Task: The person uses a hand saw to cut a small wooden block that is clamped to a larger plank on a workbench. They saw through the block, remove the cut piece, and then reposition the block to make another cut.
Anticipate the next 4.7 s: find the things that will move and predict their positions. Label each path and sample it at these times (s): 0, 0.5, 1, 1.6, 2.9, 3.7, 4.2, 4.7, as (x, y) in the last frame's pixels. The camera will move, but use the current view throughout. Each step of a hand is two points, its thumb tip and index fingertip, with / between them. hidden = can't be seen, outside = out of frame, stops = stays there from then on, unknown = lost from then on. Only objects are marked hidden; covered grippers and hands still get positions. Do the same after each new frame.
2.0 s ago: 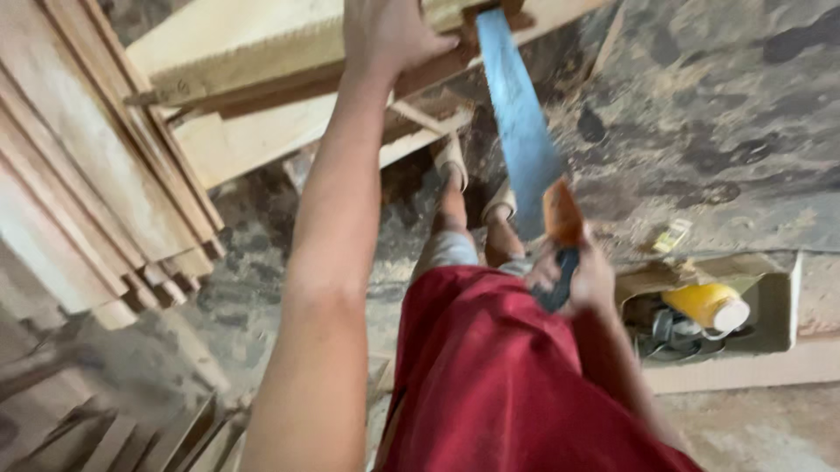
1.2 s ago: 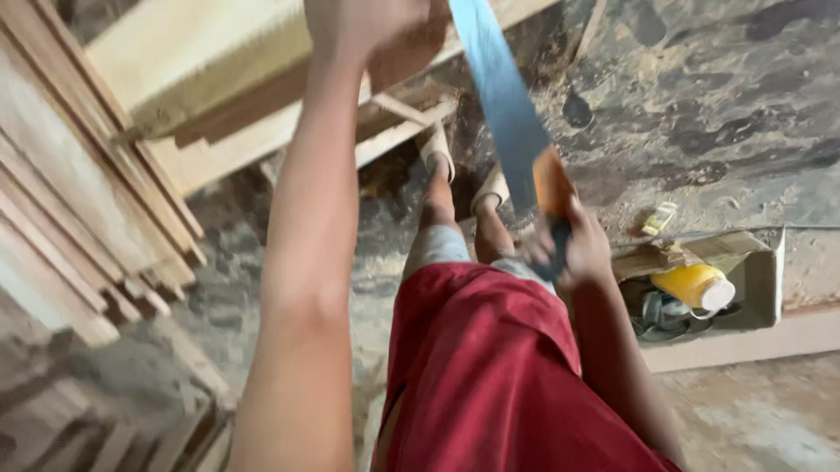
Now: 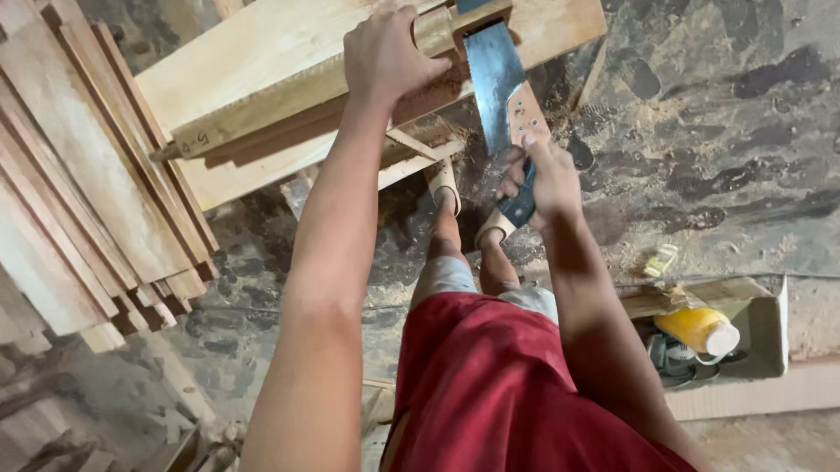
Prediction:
hand saw with orange and black handle: (492, 68) (488, 67) (506, 69) (520, 144) (508, 141) (511, 135) (493, 99) (502, 123)
long wooden beam with tenon ends: (325, 81) (322, 87) (285, 39) (326, 87) (324, 96) (317, 71) (318, 87) (326, 95)
left hand: (443, 61)/(409, 22) (440, 58)/(408, 28) (445, 66)/(394, 17) (445, 64)/(415, 38) (449, 75)/(415, 66) (446, 54)/(413, 44) (439, 57)/(413, 41) (446, 77)/(417, 48)
right hand: (536, 168)/(525, 185) (530, 151)/(520, 164) (545, 198)/(540, 205) (569, 234)/(560, 231) (554, 218)/(545, 218) (558, 241)/(549, 242) (540, 190)/(529, 184) (548, 203)/(541, 191)

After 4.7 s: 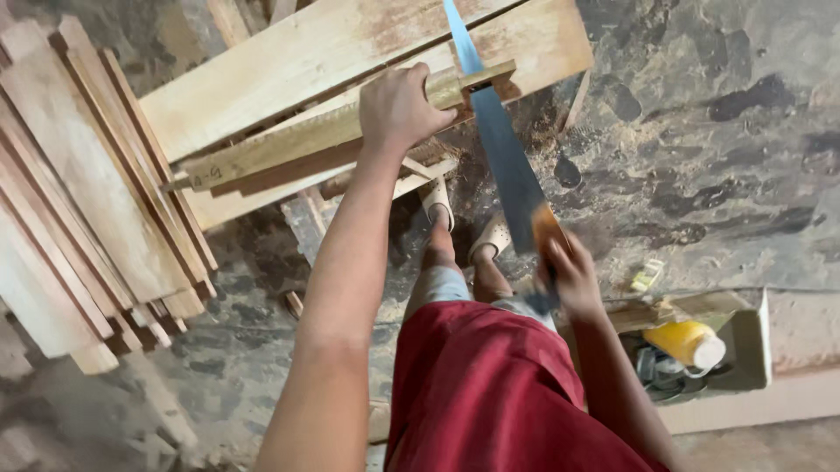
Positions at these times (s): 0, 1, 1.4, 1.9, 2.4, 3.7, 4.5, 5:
hand saw with orange and black handle: (504, 157) (510, 187) (502, 159) (502, 164) (508, 195) (498, 150) (488, 127) (487, 138)
left hand: (452, 114)/(424, 86) (444, 97)/(413, 61) (445, 93)/(412, 80) (441, 93)/(409, 78) (452, 101)/(418, 80) (451, 103)/(420, 71) (445, 111)/(417, 77) (441, 115)/(413, 75)
right hand: (549, 233)/(541, 221) (557, 261)/(546, 252) (548, 235)/(537, 225) (553, 248)/(545, 237) (553, 260)/(542, 252) (546, 240)/(539, 238) (533, 212)/(525, 218) (530, 210)/(523, 209)

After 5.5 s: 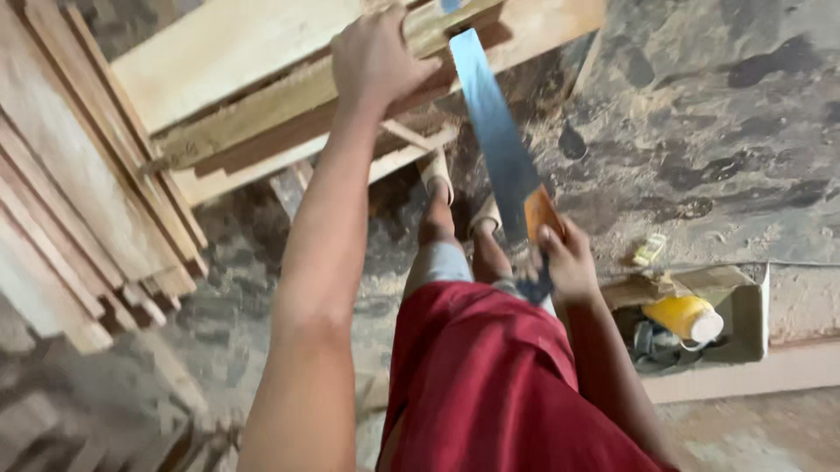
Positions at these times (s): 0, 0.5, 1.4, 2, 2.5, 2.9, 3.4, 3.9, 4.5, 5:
hand saw with orange and black handle: (499, 142) (491, 126) (487, 119) (504, 153) (505, 162) (498, 142) (497, 155) (496, 135) (470, 87) (473, 94)
long wooden beam with tenon ends: (315, 87) (313, 98) stops
left hand: (436, 69)/(405, 26) (437, 71)/(402, 38) (430, 67)/(394, 28) (428, 69)/(395, 35) (437, 75)/(404, 39) (436, 77)/(403, 64) (431, 79)/(401, 42) (430, 77)/(399, 48) (426, 74)/(397, 39) (427, 74)/(393, 31)
right hand: (545, 238)/(540, 240) (539, 210)/(532, 209) (533, 200)/(527, 203) (558, 230)/(548, 219) (557, 232)/(550, 230) (552, 222)/(545, 206) (543, 217)/(532, 208) (539, 207)/(526, 196) (524, 177)/(517, 180) (515, 172)/(506, 173)

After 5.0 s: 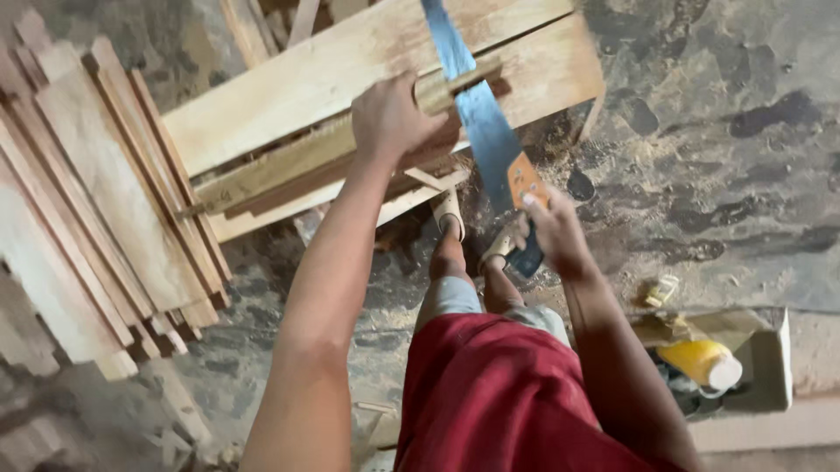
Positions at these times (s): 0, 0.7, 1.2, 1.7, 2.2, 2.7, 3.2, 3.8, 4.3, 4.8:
hand saw with orange and black handle: (486, 128) (510, 197) (500, 187) (501, 171) (493, 147) (484, 132) (501, 186) (483, 137) (486, 146) (491, 162)
long wooden beam with tenon ends: (339, 139) (339, 139) (336, 137) (334, 133) (331, 131) (334, 133) (342, 139) (346, 128) stops
right hand: (527, 202)/(519, 203) (558, 266)/(546, 251) (548, 253)/(537, 246) (544, 233)/(530, 224) (542, 221)/(530, 217) (532, 210)/(527, 215) (552, 261)/(546, 264) (521, 220)/(519, 227) (536, 243)/(535, 250) (545, 251)/(539, 252)

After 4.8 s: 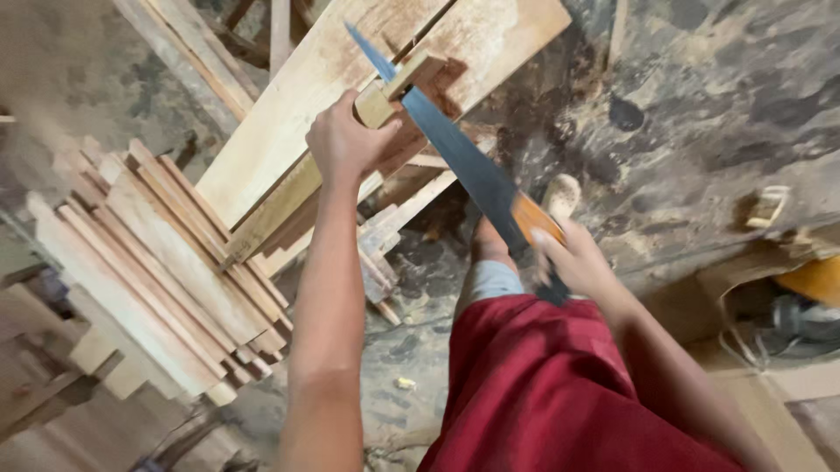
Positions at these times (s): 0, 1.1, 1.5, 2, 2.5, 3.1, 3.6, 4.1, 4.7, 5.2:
hand saw with orange and black handle: (462, 157) (473, 165) (609, 217) (609, 135) (414, 102) (410, 110) (373, 140) (387, 129) (403, 138) (398, 115)
long wooden beam with tenon ends: (322, 160) (314, 156) (311, 159) (325, 148) (332, 146) (334, 153) (328, 148) (335, 139) stops
left hand: (403, 122)/(367, 97) (390, 114)/(353, 80) (391, 108)/(354, 79) (408, 78)/(387, 66) (388, 34)/(396, 78) (391, 36)/(392, 78) (384, 40)/(382, 64) (392, 23)/(388, 66) stops
right hand: (538, 233)/(534, 235) (546, 238)/(538, 233) (665, 302)/(660, 293) (655, 264)/(655, 283) (493, 172)/(497, 203) (488, 166)/(496, 185) (447, 215)/(436, 164) (460, 220)/(453, 170) (475, 222)/(467, 170) (487, 215)/(481, 163)

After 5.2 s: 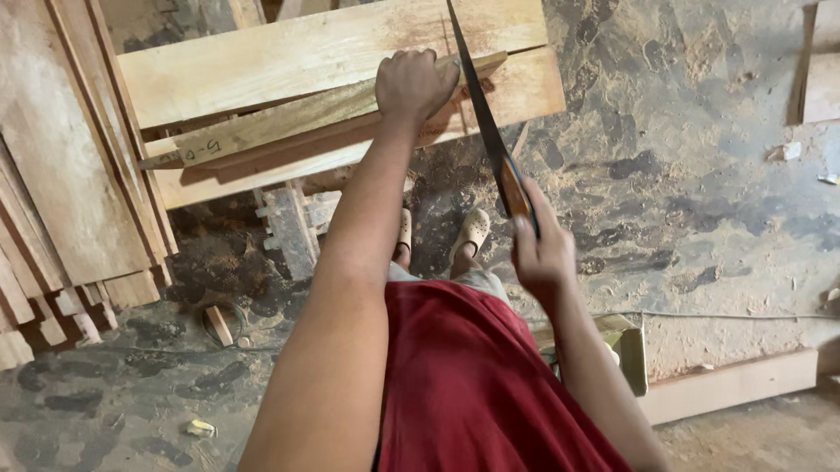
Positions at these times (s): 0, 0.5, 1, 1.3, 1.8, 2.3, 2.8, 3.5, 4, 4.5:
hand saw with orange and black handle: (487, 125) (489, 132) (489, 133) (485, 129) (477, 112) (475, 114) (470, 109) (483, 168) (488, 175) (493, 186)
long wooden beam with tenon ends: (325, 109) (324, 108) (323, 110) (322, 111) (323, 115) (319, 118) (317, 117) (308, 123) (309, 119) (319, 125)
left hand: (453, 62)/(426, 87) (457, 59)/(427, 87) (454, 56)/(426, 84) (453, 60)/(425, 85) (454, 61)/(425, 89) (447, 63)/(422, 90) (446, 63)/(421, 88) (450, 63)/(416, 88) (436, 56)/(419, 87) (441, 62)/(417, 93)
right hand: (529, 231)/(531, 192) (535, 241)/(541, 200) (532, 239)/(535, 204) (528, 242)/(531, 204) (519, 223)/(519, 186) (520, 222)/(523, 183) (506, 216)/(511, 177) (522, 267)/(530, 224) (522, 275)/(533, 236) (527, 283)/(538, 244)

